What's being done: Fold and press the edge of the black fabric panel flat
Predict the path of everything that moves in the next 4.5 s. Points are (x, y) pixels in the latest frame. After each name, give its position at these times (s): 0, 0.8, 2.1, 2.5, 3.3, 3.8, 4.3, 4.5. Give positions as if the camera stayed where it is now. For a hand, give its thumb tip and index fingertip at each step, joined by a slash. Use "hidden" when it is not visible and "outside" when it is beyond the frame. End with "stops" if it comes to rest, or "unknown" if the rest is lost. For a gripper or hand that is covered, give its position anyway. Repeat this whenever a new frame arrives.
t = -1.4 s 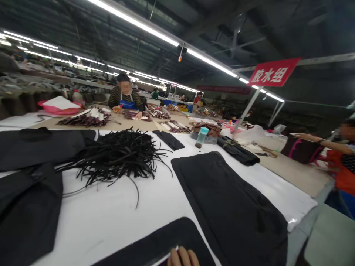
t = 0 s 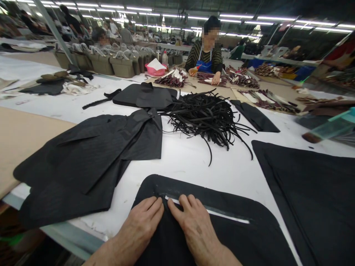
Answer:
black fabric panel with open slot: (202, 233) (201, 234) (198, 225) (199, 224) (199, 226) (198, 226) stops
left hand: (153, 216)/(167, 207) (149, 212)/(167, 203) (156, 185)/(161, 190) (168, 198)/(173, 199) (171, 191)/(173, 197) (171, 189)/(173, 195) (170, 188)/(171, 196) (168, 189)/(171, 193)
right hand: (180, 213)/(168, 200) (196, 221)/(185, 209) (184, 199)/(181, 201) (183, 197)/(181, 200) (204, 203)/(201, 206) (207, 200)/(204, 205) stops

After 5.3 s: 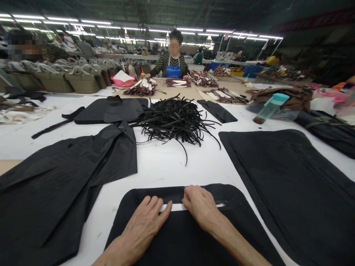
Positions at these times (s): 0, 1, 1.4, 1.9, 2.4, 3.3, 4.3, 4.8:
black fabric panel with open slot: (183, 231) (184, 231) (188, 230) (187, 228) (186, 226) (190, 224) (194, 228) (186, 233)
left hand: (152, 214)/(171, 203) (164, 217)/(177, 205) (167, 217)/(177, 206) (169, 220)/(181, 204) (186, 216)/(194, 200) (196, 216)/(203, 202) (178, 214)/(189, 202) (149, 227)/(165, 208)
right hand: (189, 197)/(187, 201) (189, 207)/(183, 204) (209, 202)/(208, 205) (211, 195)/(210, 200) (211, 195)/(210, 199) (222, 198)/(222, 201) (222, 200)/(225, 199) (225, 200)/(227, 203)

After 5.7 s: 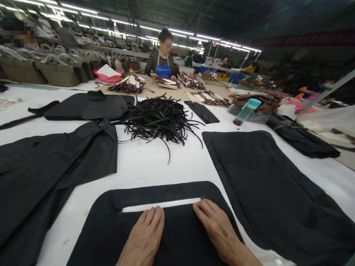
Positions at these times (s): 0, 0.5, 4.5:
black fabric panel with open slot: (165, 229) (141, 239) hidden
black fabric panel with glue strip: (58, 176) (58, 176) (42, 197)
left hand: (148, 230)/(164, 212) (152, 256)/(153, 210) (24, 217)/(38, 194)
right hand: (200, 216)/(191, 208) (183, 225)/(176, 205) unknown

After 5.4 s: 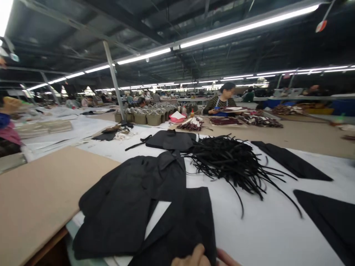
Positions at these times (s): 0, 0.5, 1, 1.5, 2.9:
black fabric panel with glue strip: (163, 217) outside outside outside outside

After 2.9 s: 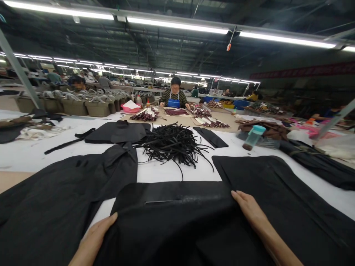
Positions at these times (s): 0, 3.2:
black fabric panel with glue strip: (180, 233) (182, 261)
left hand: (120, 212)/(121, 214) (143, 242)/(145, 249)
right hand: (231, 191)/(235, 201) (213, 252)/(207, 256)

